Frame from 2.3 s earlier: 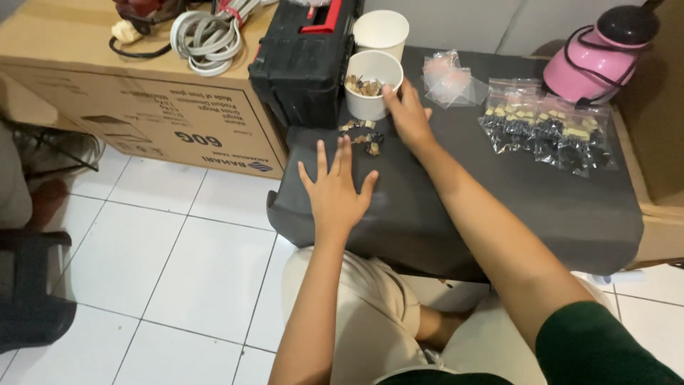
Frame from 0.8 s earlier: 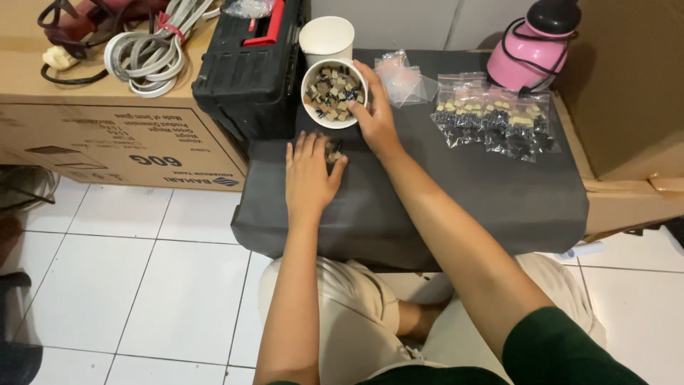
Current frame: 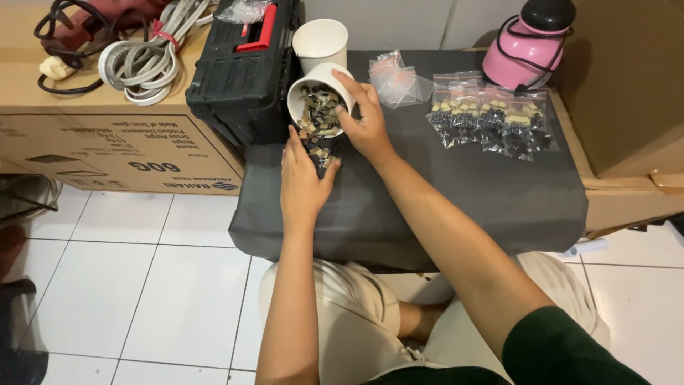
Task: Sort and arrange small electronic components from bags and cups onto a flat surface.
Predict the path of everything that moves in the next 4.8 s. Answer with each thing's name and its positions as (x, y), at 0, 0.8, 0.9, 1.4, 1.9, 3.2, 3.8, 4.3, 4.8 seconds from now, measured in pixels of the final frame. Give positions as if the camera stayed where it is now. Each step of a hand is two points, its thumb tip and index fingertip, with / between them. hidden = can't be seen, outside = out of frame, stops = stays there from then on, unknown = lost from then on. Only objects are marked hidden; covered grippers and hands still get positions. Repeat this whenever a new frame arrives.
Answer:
white paper cup of components: (323, 101) (320, 100) (321, 100) (320, 99) (325, 94) (339, 82) (332, 93) (317, 90) (317, 90)
heap of gold and black components: (320, 111) (321, 116) (321, 117) (319, 121) (323, 136) (330, 143) stops
left hand: (337, 160)/(290, 127) (337, 159)/(288, 127) (337, 158)/(289, 126) (337, 158)/(291, 125) (337, 157)/(291, 125) (341, 156)/(306, 127) (342, 160)/(304, 128) (294, 159)/(292, 132) (337, 163)/(331, 154)
right hand: (339, 109)/(337, 75) (341, 112)/(334, 75) (343, 111)/(334, 74) (334, 111)/(332, 76) (344, 104)/(343, 68) (361, 81)/(362, 68) (361, 85)/(357, 84) (355, 110)/(357, 102) (348, 150)/(347, 143)

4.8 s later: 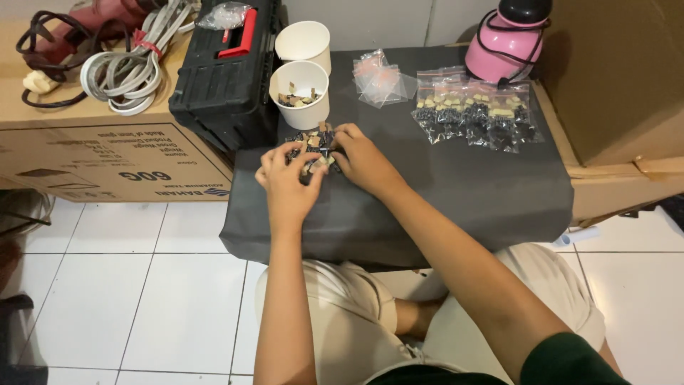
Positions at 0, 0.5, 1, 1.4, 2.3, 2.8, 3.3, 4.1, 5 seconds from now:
small gold and black component: hidden (353, 168) (351, 181) (359, 181) (401, 141) (399, 142) (402, 140) (404, 136) (404, 133)
small gold and black component: hidden hidden hidden (348, 177) (388, 146) (389, 147) (391, 143) (397, 137) (396, 134)
left hand: (324, 167)/(317, 159) (318, 167)/(318, 165) (341, 177)/(337, 174) (347, 183)/(347, 179) (390, 156)/(380, 144) (393, 162)/(385, 156) (390, 157)/(389, 150) (394, 152)/(394, 145) (396, 147)/(392, 134)
right hand: (335, 155)/(333, 148) (364, 153)/(355, 152) (364, 187)/(358, 174) (367, 187)/(365, 183) (408, 152)/(408, 140) (409, 153)/(409, 146) (405, 153)/(402, 144) (406, 151)/(404, 140) (406, 150)/(405, 128)

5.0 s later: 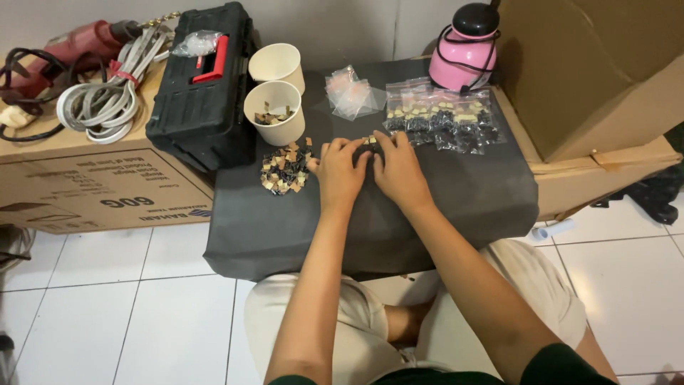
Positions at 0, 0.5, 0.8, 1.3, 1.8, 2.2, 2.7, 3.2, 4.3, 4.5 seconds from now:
small gold and black component: hidden hidden hidden hidden hidden hidden (307, 181) (308, 185) (351, 173) (368, 166)
small gold and black component: hidden hidden hidden hidden hidden hidden hidden hidden (301, 178) (353, 168)
left hand: (367, 154)/(363, 143) (365, 152)/(365, 138) (365, 151)/(361, 137) (366, 151)/(361, 137) (339, 181)/(328, 163) (288, 204)/(284, 195) (290, 203)/(294, 190) (304, 200)/(299, 196) (318, 175)/(316, 173) (357, 178)/(356, 174)
right hand: (377, 157)/(374, 137) (377, 156)/(373, 138) (377, 157)/(373, 141) (376, 157)/(373, 140) (375, 158)/(367, 132) (330, 184)/(318, 169) (316, 187)/(305, 176) (317, 187)/(312, 182) (359, 177)/(354, 173) (369, 166)/(367, 160)

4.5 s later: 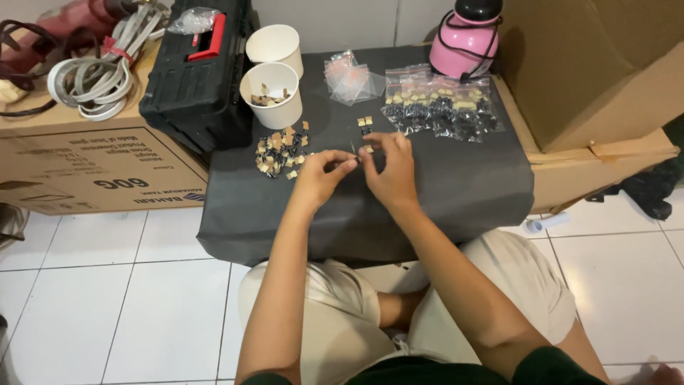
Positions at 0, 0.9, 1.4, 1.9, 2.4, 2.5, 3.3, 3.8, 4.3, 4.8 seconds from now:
small gold and black component: (367, 150) (371, 151) (373, 145) (375, 136) stops
small gold and black component: (352, 153) hidden hidden (362, 139) stops
small gold and black component: hidden hidden hidden hidden hidden hidden (310, 158) (319, 162) (323, 153) (349, 152)
small gold and black component: hidden hidden hidden hidden hidden hidden (296, 170) (306, 178) (307, 178) (317, 178)
left hand: (355, 163)/(355, 159) (353, 151)/(351, 156) (369, 162)/(362, 158) (373, 148)/(363, 136) (366, 150)/(365, 145) (366, 149)/(365, 145) (299, 178)/(293, 170) (300, 180)/(304, 177) (314, 183)/(306, 176) (331, 188)/(327, 184)
right hand: (367, 150)/(366, 144) (362, 164)/(369, 149) (382, 158)/(378, 148) (384, 150)/(381, 134) (381, 150)/(377, 136) (382, 150)/(379, 137) (325, 176)/(316, 158) (325, 171)/(328, 164) (332, 155)/(331, 152) (342, 177)/(343, 167)

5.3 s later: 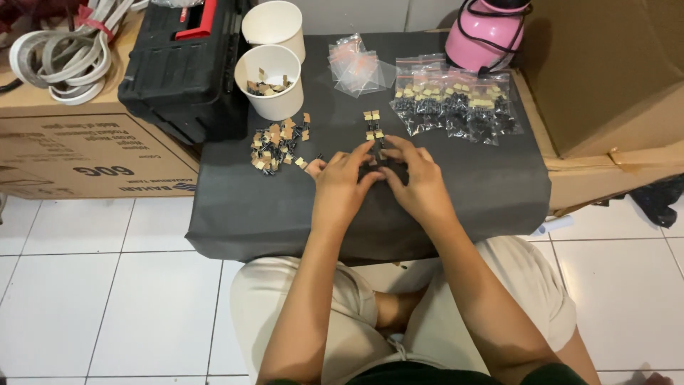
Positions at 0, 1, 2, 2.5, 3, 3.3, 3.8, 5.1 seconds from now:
small gold and black component: hidden hidden (312, 173) (337, 171) (377, 181) (389, 168) (387, 156) (382, 159)
small gold and black component: hidden (300, 162) (299, 165) (320, 162) (341, 170) (375, 166) (376, 154) (376, 154)
left hand: (378, 175)/(371, 143) (378, 170)/(374, 159) (289, 168)/(294, 165) (317, 168)/(315, 161) (342, 189)/(344, 182) (374, 181)/(377, 174) (367, 167)/(352, 151) (322, 139)/(324, 143)
right hand: (385, 173)/(388, 139) (390, 167)/(388, 157) (326, 169)/(321, 169) (345, 176)/(342, 167) (389, 193)/(380, 188) (401, 175)/(391, 171) (388, 164)/(390, 149) (393, 165)/(387, 155)

